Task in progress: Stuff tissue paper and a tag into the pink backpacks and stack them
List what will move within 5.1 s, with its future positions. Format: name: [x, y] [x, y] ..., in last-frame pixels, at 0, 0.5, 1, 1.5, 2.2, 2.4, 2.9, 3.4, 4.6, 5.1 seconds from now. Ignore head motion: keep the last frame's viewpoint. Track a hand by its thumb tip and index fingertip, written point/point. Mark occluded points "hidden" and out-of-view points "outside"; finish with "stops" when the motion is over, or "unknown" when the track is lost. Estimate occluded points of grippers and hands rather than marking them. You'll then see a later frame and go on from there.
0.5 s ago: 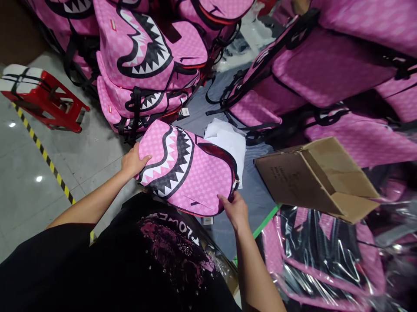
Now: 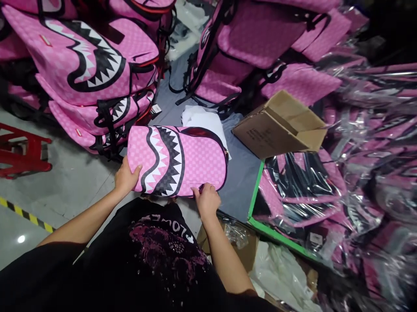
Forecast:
pink shark-mouth backpack: [175, 161] [176, 162] [180, 161] [181, 160] [197, 174] [214, 180] [206, 160] [223, 168] [179, 127] [178, 116]
left hand: [141, 166]/[130, 156] [141, 165]/[129, 155] [147, 167]/[136, 157] [147, 167]/[136, 157] [203, 178]/[202, 142] [214, 181]/[217, 146] [210, 117]/[198, 90] [228, 107]/[207, 122] [183, 64]/[166, 87] [179, 70]/[187, 53]
right hand: [197, 188]/[205, 191] [208, 187]/[210, 189] [203, 190]/[203, 189] [203, 196]/[199, 195] [228, 160]/[227, 168] [299, 106]/[291, 122] [238, 95]/[249, 104] unknown

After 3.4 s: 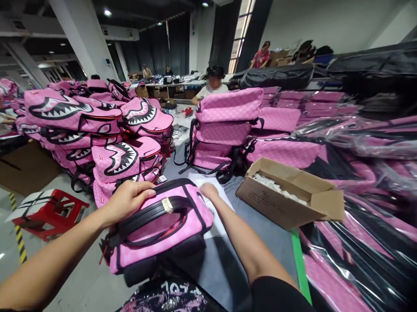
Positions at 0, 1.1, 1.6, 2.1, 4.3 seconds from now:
pink shark-mouth backpack: [158, 230] [121, 196] [123, 188] [112, 189] [257, 257]
left hand: [152, 191]/[153, 197] [146, 168]/[140, 177] [146, 169]/[154, 160] [145, 179]/[154, 169] [193, 195]/[187, 193]

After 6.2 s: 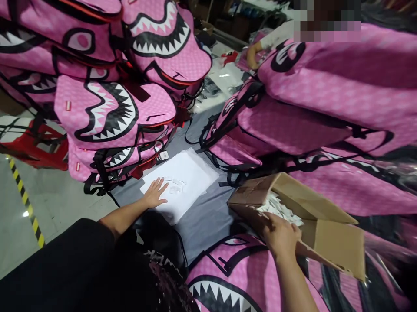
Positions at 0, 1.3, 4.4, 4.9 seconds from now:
pink shark-mouth backpack: [114, 111] [116, 117] [93, 145] [91, 142]
stack of white tissue paper: [179, 184] [166, 190] stops
open cardboard box: [293, 221] [231, 195] stops
small white tag: hidden hidden [253, 195] [190, 131]
left hand: [166, 201]/[167, 184] [157, 129]/[155, 120] [9, 82]/[1, 89] outside/[19, 93]
right hand: [264, 222]/[258, 213] [148, 193]/[150, 188] [254, 186]/[249, 189] [183, 116]/[183, 120]

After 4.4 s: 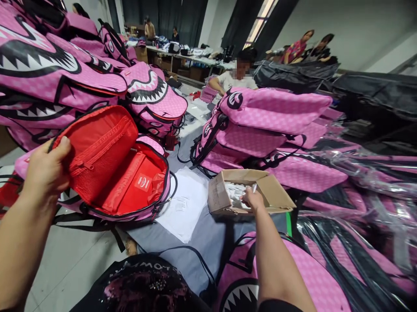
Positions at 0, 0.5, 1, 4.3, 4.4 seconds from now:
pink shark-mouth backpack: [108, 178] [87, 176] [62, 179] outside outside
small white tag: [248, 196] [192, 153] hidden hidden hidden
left hand: [77, 139]/[70, 144] [70, 132]/[82, 145] [8, 143]/[37, 151] [32, 249]/[0, 274] outside
right hand: [246, 188]/[243, 192] [186, 144]/[185, 146] [125, 160]/[127, 159] unknown

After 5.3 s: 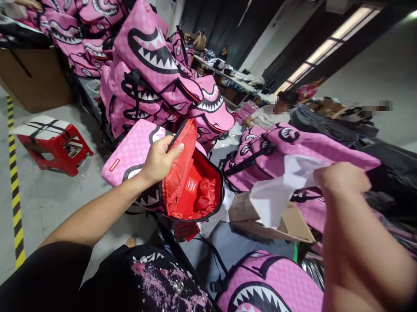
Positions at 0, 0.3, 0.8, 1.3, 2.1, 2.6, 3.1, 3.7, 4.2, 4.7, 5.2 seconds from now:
pink shark-mouth backpack: [166, 173] [171, 171] [162, 168] [165, 165] [170, 158] [172, 158] [171, 156] [181, 151] [164, 148] [165, 155] [171, 161]
white tissue paper sheet: [281, 186] [279, 215] [212, 201] [215, 191] [209, 188] [209, 190] [203, 180] [203, 161] [198, 162] [195, 166] [198, 169]
left hand: [189, 145]/[177, 152] [196, 143]/[183, 149] [189, 140]/[173, 147] [189, 137]/[177, 147] [190, 134]/[179, 144] [190, 133]/[183, 141] [184, 130]/[178, 138] [168, 125]/[169, 133] [161, 125]/[160, 133] [146, 132]/[144, 114] [200, 168]/[197, 169]
right hand: [314, 172]/[309, 171] [276, 184]/[273, 188] [192, 180]/[187, 185] [191, 175]/[189, 177] [186, 191]/[192, 175] [182, 191]/[184, 174] [183, 199]/[180, 180] [181, 185]/[172, 171] [180, 192]/[174, 173] [188, 180]/[190, 169] [205, 174]/[207, 170]

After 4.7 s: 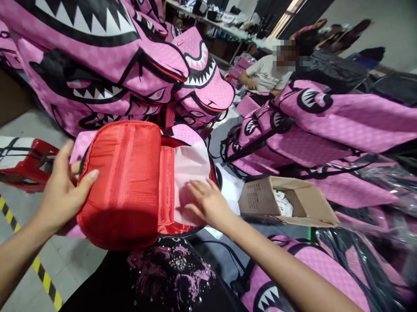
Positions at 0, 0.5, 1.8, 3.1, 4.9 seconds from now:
pink shark-mouth backpack: [147, 186] [157, 188] [155, 184] [159, 184] [147, 212]
left hand: [101, 173]/[87, 144] [199, 187]/[195, 190] [177, 203]/[188, 187] [187, 214]/[196, 206] [205, 191]/[209, 172]
right hand: [187, 203]/[186, 186] [207, 188]/[209, 178] [212, 181]/[212, 179] [214, 172]/[214, 177] unknown

